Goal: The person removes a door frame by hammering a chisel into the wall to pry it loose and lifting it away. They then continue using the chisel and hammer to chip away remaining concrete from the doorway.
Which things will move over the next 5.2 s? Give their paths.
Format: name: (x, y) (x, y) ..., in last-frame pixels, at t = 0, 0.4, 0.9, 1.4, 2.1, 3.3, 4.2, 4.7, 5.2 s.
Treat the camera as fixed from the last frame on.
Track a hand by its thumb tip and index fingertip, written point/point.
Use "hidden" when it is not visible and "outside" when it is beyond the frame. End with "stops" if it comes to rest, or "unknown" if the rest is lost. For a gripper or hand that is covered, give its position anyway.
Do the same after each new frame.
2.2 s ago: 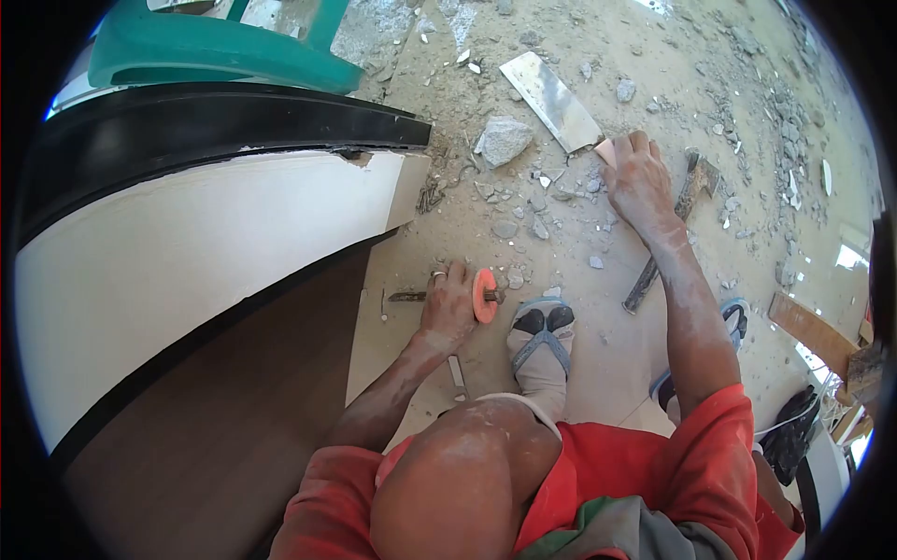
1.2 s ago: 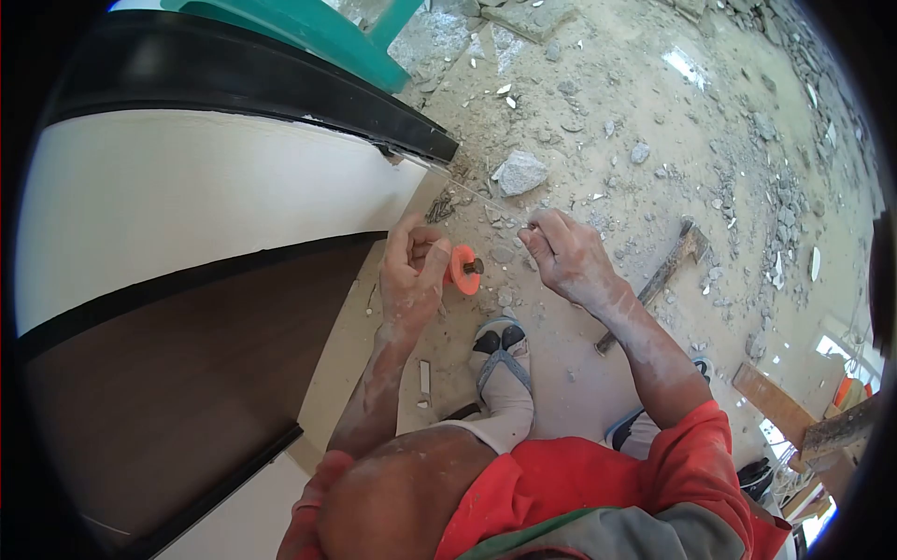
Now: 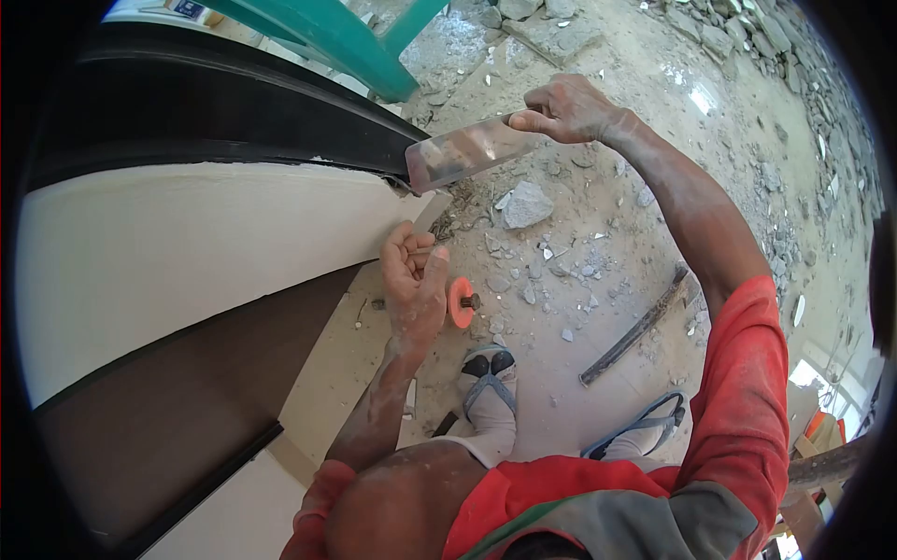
cleaver with pale handle: (479, 147) (473, 145) (542, 151) (585, 176) stops
chisel with orange grip and guard: (448, 302) (448, 302) (448, 302) (448, 302) (448, 302) (448, 302) (448, 302) (448, 302) (465, 319)
thin black strip: hidden (402, 185) (405, 185) (455, 217) (551, 339) (556, 320) stops
left hand: (439, 252)/(411, 224) (428, 207)/(423, 201) (422, 199)/(427, 207) (492, 259)/(489, 262) (547, 354)/(538, 342) (514, 375)/(508, 350) (510, 350)/(507, 326) (513, 348)/(508, 331) (495, 336)/(491, 311)
right hand: (510, 127)/(549, 121) (509, 122)/(547, 106) (574, 144)/(607, 146) (478, 209)/(495, 203) (529, 271)/(525, 271) (394, 179)/(403, 183) (420, 204)/(428, 217) (500, 43)/(513, 67) (622, 230)/(628, 230)

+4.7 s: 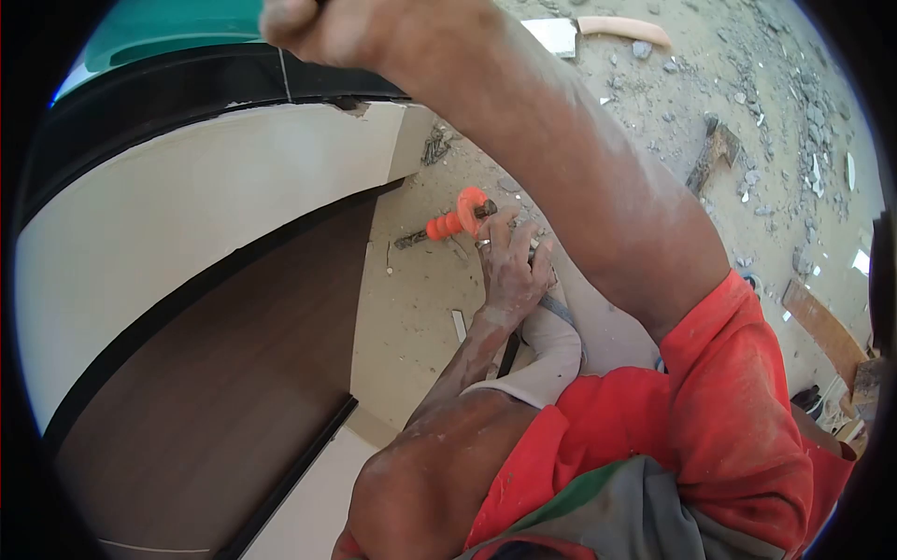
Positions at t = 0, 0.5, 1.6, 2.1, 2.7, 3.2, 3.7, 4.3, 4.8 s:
chisel with orange grip and guard: (448, 224) (474, 224) (489, 188) (511, 179) (500, 203) stops
left hand: (544, 247)/(533, 229) (517, 237)/(502, 208) (529, 218)/(555, 173) (549, 202)/(558, 161) (240, 84)/(190, 72) (190, 77)/(150, 65) (315, 94)/(283, 57) (478, 235)/(481, 188) (527, 240)/(523, 220)
right hand: outside (606, 65)/(621, 72) (688, 172)/(707, 192) (677, 164)/(702, 169) (308, 42)/(309, 56) (313, 38)/(315, 48) (473, 117)/(480, 105) (539, 228)/(538, 195) (423, 138)/(426, 129)

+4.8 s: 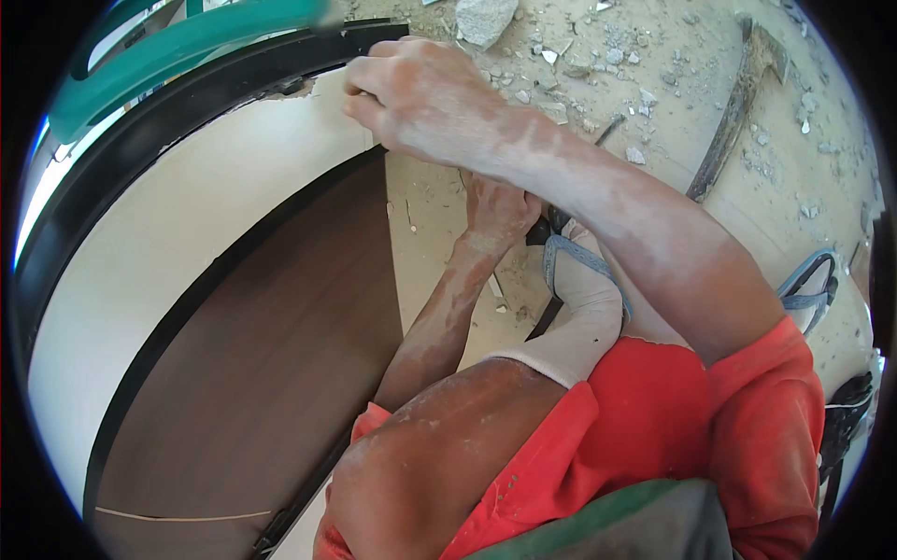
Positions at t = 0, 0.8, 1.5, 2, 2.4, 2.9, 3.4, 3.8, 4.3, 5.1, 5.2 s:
chisel with orange grip and guard: (486, 149) (452, 156) (351, 55) (380, 98) (367, 48) (379, 74) (506, 162) (389, 136) (251, 16) outside outside
metal-handled hatchet hammer: (732, 119) (732, 119) (732, 119) (732, 119) (732, 119) (732, 113) (691, 173) (688, 158) (690, 127) (645, 109) (644, 99)
left hand: (543, 184)/(536, 162) (522, 173)/(508, 124) (413, 35)/(382, 6) (435, 100)/(429, 68) (425, 32)/outside (451, 67)/(442, 34) (559, 182)/(576, 153) (468, 144)/(468, 93) outside outside outside
right hand: (358, 103)/(367, 90) (649, 58)/(652, 42) (657, 69)/(655, 54) (671, 83)/(669, 66) (696, 66)/(701, 46) (731, 108)/(750, 81) (713, 135)/(685, 102) (700, 155)/(665, 141) (701, 140)/(669, 132) (670, 155)/(652, 158) (679, 138)/(657, 147)

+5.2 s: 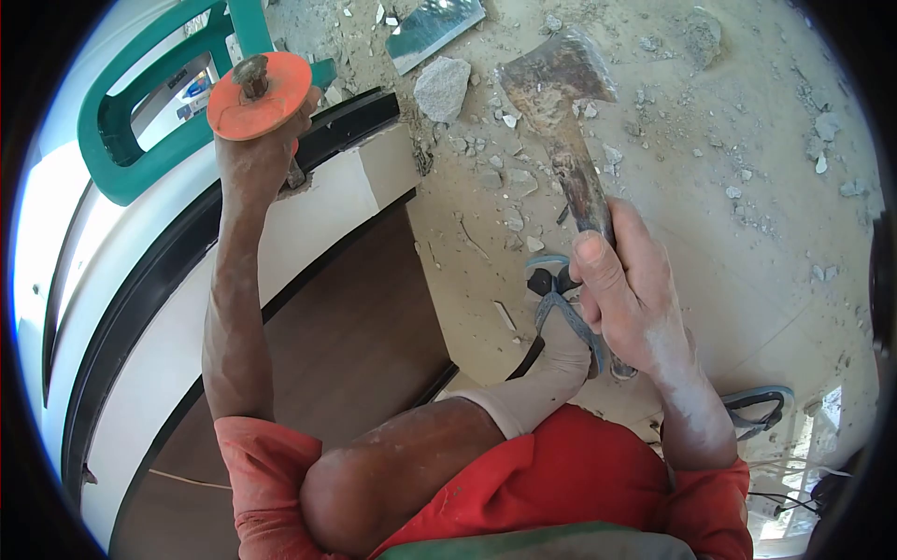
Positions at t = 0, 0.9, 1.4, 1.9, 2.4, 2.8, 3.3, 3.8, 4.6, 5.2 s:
chisel with orange grip and guard: (272, 123) (276, 122) (279, 125) (284, 130) (288, 132) (291, 128) (289, 131) (295, 133) (301, 136) (304, 136)
metal-handled hatchet hammer: (577, 175) (329, 127) (418, 111) (564, 269) (531, 296) (555, 203) (365, 157) (389, 163) (374, 186) (805, 474)
left hand: (314, 88)/(294, 93) (309, 94)/(306, 83) (323, 93)/(310, 93) (332, 100)/(310, 95) (334, 105)/(314, 95) (338, 103)/(311, 94) (335, 102)/(311, 94) (332, 106)/(314, 99) (342, 123)/(326, 92) (332, 124)/(323, 100)
right hand: (579, 239)/(589, 230) (317, 115)/(373, 91) (430, 113)/(467, 111) outside/(453, 38) unknown

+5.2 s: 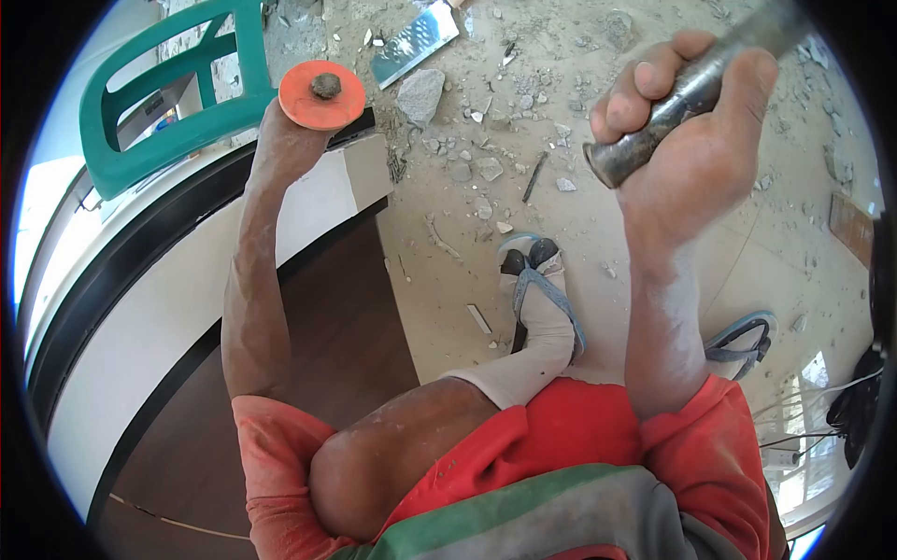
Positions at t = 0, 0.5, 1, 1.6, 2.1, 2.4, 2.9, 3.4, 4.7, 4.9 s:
chisel with orange grip and guard: (313, 115) (314, 119) (323, 125) (330, 128) (346, 183) (420, 193) (368, 166) (425, 217) (476, 187) (476, 187)
metal-handled hatchet hammer: (715, 73) (533, 101) (407, 154) (706, 128) (607, 91) (588, 89) (609, 83) (605, 79) (543, 48) (543, 48)
left hand: (339, 105)/(332, 88) (340, 111)/(334, 94) (342, 115)/(337, 94) (346, 125)/(340, 105) (381, 188)/(375, 169) (466, 215)/(461, 188) (407, 166)/(402, 139) (460, 224)/(458, 197) (138, 241)/(113, 241) (153, 224)/(124, 219)
right hand: (732, 62)/(628, 60) (445, 182)/(453, 184) (437, 227)/(459, 231) (643, 153)/(577, 162) (575, 152)/(568, 179) (563, 147)/(558, 178) (589, 135)/(571, 164) (576, 119)/(569, 147) (200, 159)/(238, 159) (199, 157)/(238, 162)

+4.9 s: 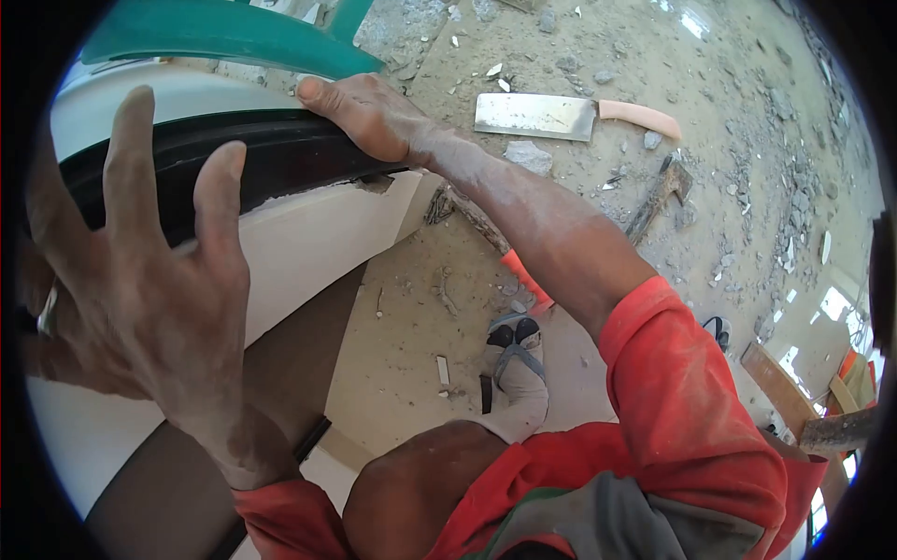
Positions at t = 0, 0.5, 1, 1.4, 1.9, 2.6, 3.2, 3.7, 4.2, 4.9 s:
left hand: (182, 158)/(128, 112) (203, 134)/(139, 102) (199, 124)/(139, 88) (199, 126)/(139, 88) (185, 146)/(115, 115) (214, 101)/(139, 74) unknown
right hand: (294, 84)/(304, 117) (305, 82)/(319, 102) (301, 75)/(320, 105) (318, 79)/(322, 101) (305, 73)/(326, 100) (295, 179)/(295, 100) (293, 183)/(303, 122) (296, 177)/(308, 133) (295, 172)/(282, 122) (527, 287)/(530, 267)

